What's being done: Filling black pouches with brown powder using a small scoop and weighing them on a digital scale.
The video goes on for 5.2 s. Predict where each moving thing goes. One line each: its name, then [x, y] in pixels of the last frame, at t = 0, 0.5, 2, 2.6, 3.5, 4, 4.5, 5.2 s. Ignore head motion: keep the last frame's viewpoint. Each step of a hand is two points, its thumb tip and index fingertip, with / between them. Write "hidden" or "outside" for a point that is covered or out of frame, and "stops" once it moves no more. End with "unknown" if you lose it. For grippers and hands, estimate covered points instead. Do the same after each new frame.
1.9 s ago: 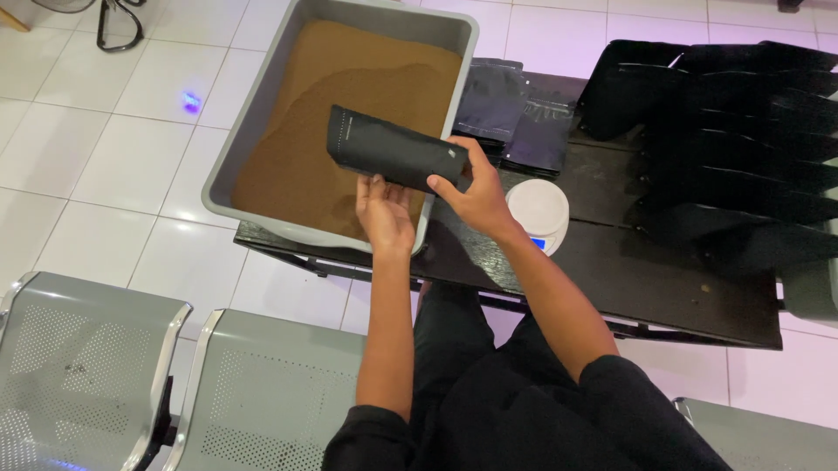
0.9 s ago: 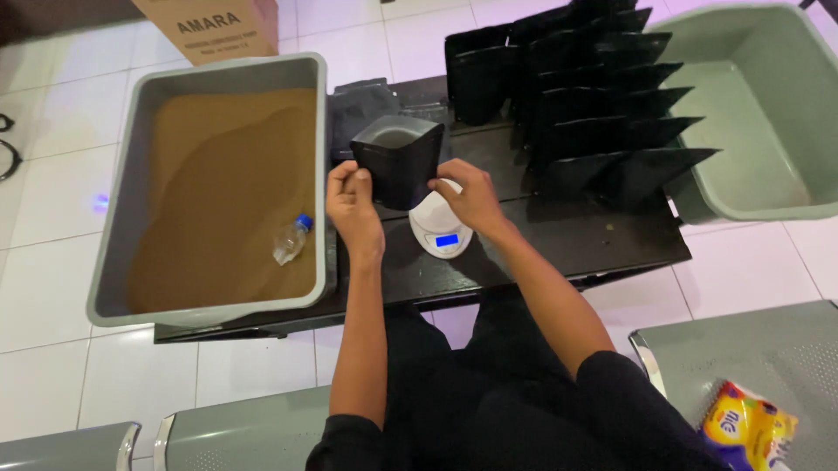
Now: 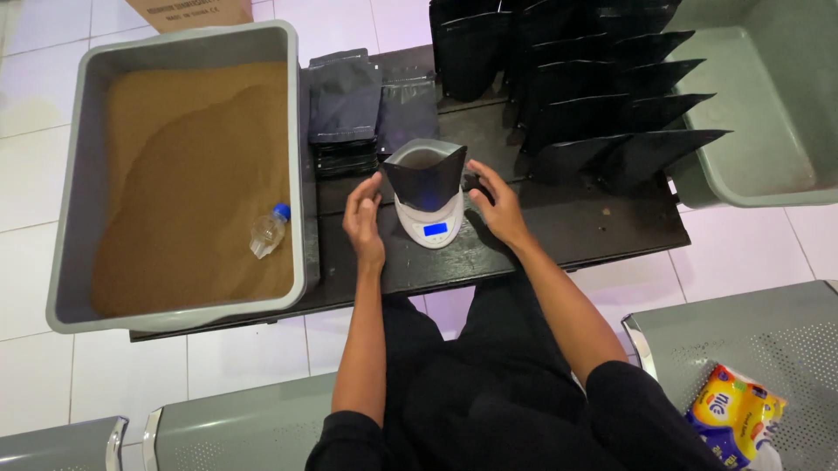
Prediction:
black pouch filled with powder: [426, 178] [426, 178] [426, 178] [434, 170] [445, 205] [444, 210] [456, 210] [455, 211]
left hand: [368, 199]/[369, 178] [361, 203]/[366, 190] [415, 220]/[376, 185] [441, 196]/[423, 170] [439, 180]/[423, 195] [434, 186]/[424, 181] [451, 193]/[444, 192] [418, 192]/[445, 183]
right hand: [471, 189]/[471, 160] [480, 183]/[478, 166] [477, 193]/[479, 171] [445, 180]/[456, 148] [455, 185]/[469, 190] [453, 183]/[471, 191] [451, 192]/[459, 190] [474, 176]/[475, 177]

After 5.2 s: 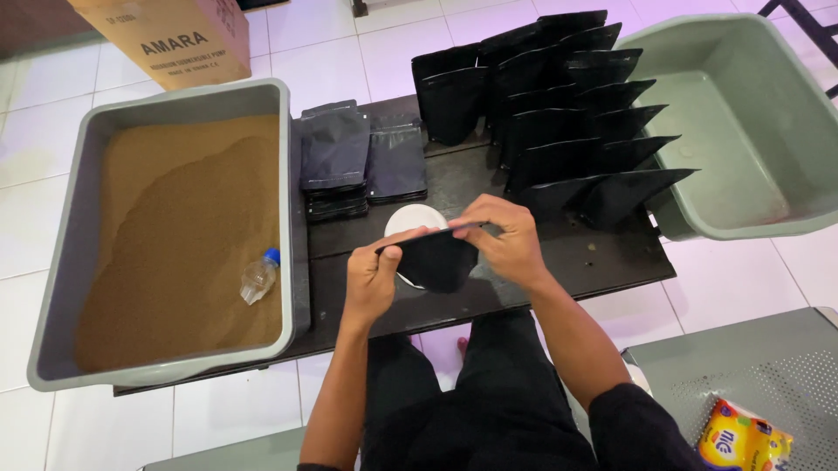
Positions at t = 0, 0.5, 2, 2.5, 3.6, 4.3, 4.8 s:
black pouch filled with powder: [433, 258] [429, 249] [460, 148] [460, 136] [467, 142] stops
black zip pouch: [397, 160] [397, 160] [397, 160] [397, 160] [385, 164] [389, 246] [388, 220]
left hand: [397, 242]/[424, 231] [430, 259]/[415, 219] [456, 172]/[438, 155] [457, 157]/[439, 141] [358, 235]/[352, 220] [383, 243]/[380, 242] [388, 242]/[340, 220]
right hand: [450, 225]/[451, 225] [451, 209]/[447, 209] [458, 192]/[465, 167] [458, 182]/[467, 157] [413, 196]/[404, 185] [453, 313]/[438, 290] [434, 221]/[421, 210]

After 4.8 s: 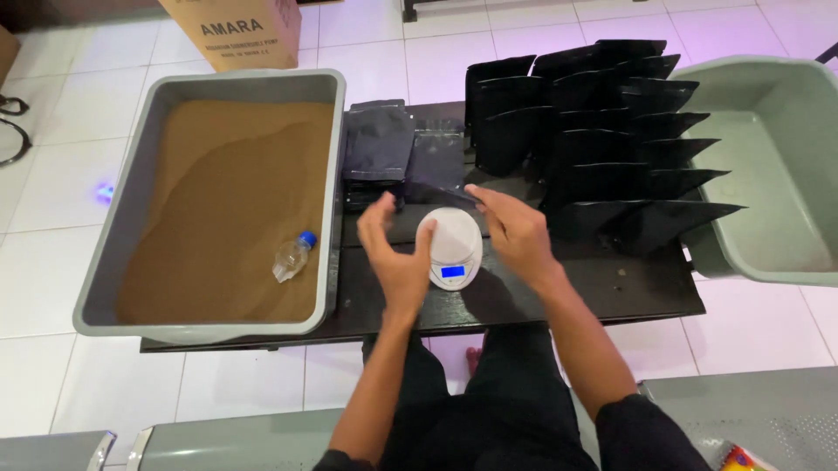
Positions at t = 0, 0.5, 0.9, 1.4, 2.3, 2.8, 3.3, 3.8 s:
black zip pouch: [439, 195] [429, 201] [422, 214] [416, 212] [438, 221] [462, 202] [453, 225] [450, 234]
left hand: [430, 221]/[389, 193] [473, 256]/[452, 229] [462, 251]/[446, 229] [449, 239]/[447, 233] [453, 234]/[443, 243] [412, 219]/[375, 194] [402, 203]/[375, 188] [392, 201]/[387, 197]
right hand: [477, 205]/[467, 193] [460, 257]/[459, 226] [459, 272]/[453, 226] [460, 238]/[454, 232] [487, 228]/[480, 235] [524, 215]/[501, 211] [501, 258]/[485, 265] [484, 268]/[467, 277]

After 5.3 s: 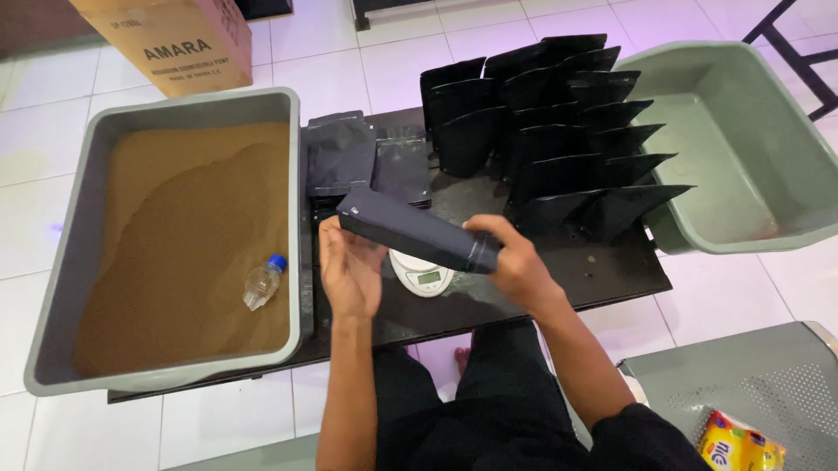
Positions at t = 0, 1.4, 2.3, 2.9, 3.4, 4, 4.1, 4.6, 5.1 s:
black zip pouch: [416, 232] [450, 257] [109, 301] [66, 329] [75, 328] [189, 282] [193, 282] [182, 285] [136, 285]
clear plastic scoop with blue cap: [264, 283] [264, 283] [264, 283] [248, 219] [238, 295] [215, 194] [210, 205] [165, 237] [266, 217]
left hand: [331, 231]/[347, 225] [462, 300]/[451, 216] [162, 299]/[56, 303] [101, 316]/[37, 337] [117, 316]/[45, 336] [213, 313]/[160, 276] [216, 312]/[164, 275] [205, 307]/[154, 276] [171, 294]/[104, 286]
right hand: [487, 253]/[469, 230] [475, 267]/[493, 256] [282, 264]/[272, 261] [272, 212]/[264, 199] [254, 286]/[254, 271] [243, 187]/[232, 182] [235, 198]/[214, 187] [203, 221]/[161, 227] [284, 222]/[278, 209]

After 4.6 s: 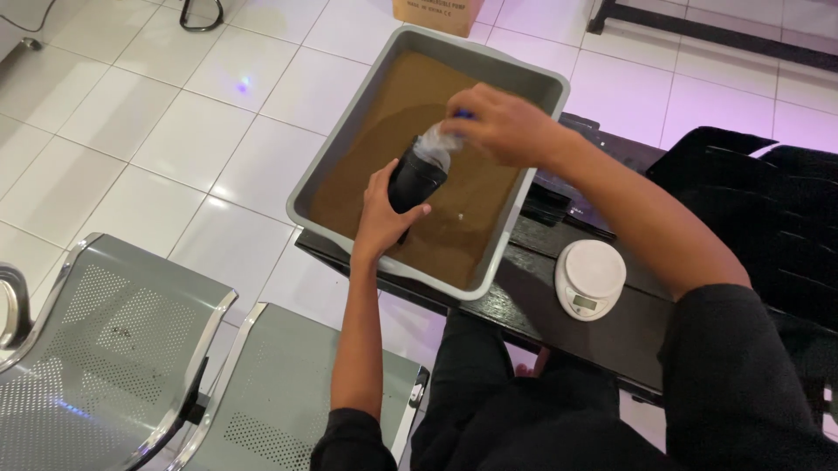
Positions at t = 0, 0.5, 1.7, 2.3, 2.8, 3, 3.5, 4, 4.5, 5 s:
black zip pouch: [416, 179] [391, 161] [414, 174] [369, 163] [371, 163] [375, 165] [407, 180] [395, 171] [371, 166] [381, 169]
clear plastic scoop with blue cap: [443, 136] [465, 156] [435, 147] [462, 135] [425, 208] [451, 182] [444, 135] [427, 127] [433, 212] [463, 167]
left hand: [426, 207]/[398, 160] [414, 183]/[366, 149] [425, 206]/[395, 159] [395, 178]/[344, 154] [394, 179]/[347, 154] [400, 184]/[353, 156] [418, 209]/[389, 163] [409, 198]/[377, 159] [391, 183]/[349, 156] [400, 189]/[360, 157]
right hand: [471, 138]/[444, 127] [475, 168]/[475, 154] [461, 155]/[431, 137] [483, 140]/[476, 122] [434, 222]/[439, 208] [467, 184]/[458, 171] [464, 139]/[450, 123] [450, 131]/[433, 106] [442, 225]/[440, 214] [485, 173]/[474, 159]

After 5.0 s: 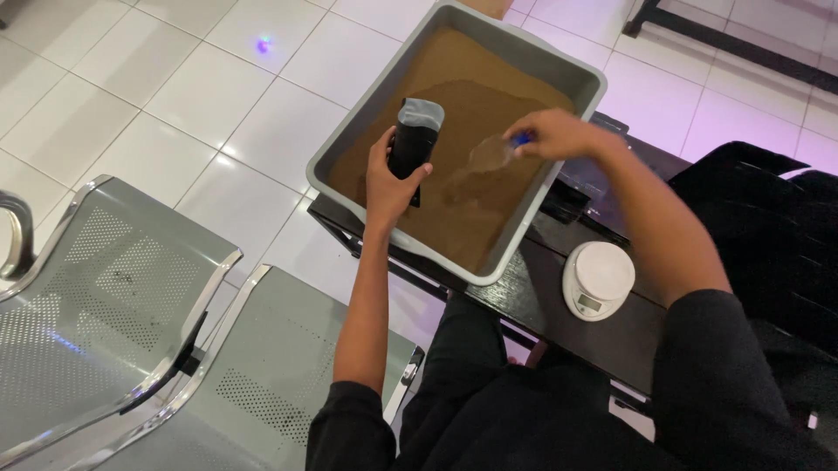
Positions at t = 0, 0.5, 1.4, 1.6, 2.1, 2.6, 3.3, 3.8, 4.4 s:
black zip pouch: [414, 143] [436, 158] [417, 141] [414, 139] [442, 155] [433, 149] [392, 130] [421, 142] [428, 150]
clear plastic scoop with blue cap: [496, 152] [469, 120] [448, 213] [458, 195] [513, 107] [467, 114] [421, 193] [516, 125] [446, 117]
left hand: [432, 166]/[394, 128] [444, 186]/[423, 138] [433, 161]/[396, 127] [431, 162]/[394, 128] [445, 184]/[426, 140] [440, 177]/[417, 136] [415, 146]/[369, 121] [431, 164]/[402, 128] [439, 172]/[415, 135]
right hand: [518, 160]/[507, 145] [494, 120]/[476, 103] [439, 229]/[447, 219] [456, 211]/[458, 201] [537, 112]/[524, 93] [485, 123]/[472, 104] [422, 215]/[432, 199] [538, 128]/[526, 114] [472, 112]/[452, 107]

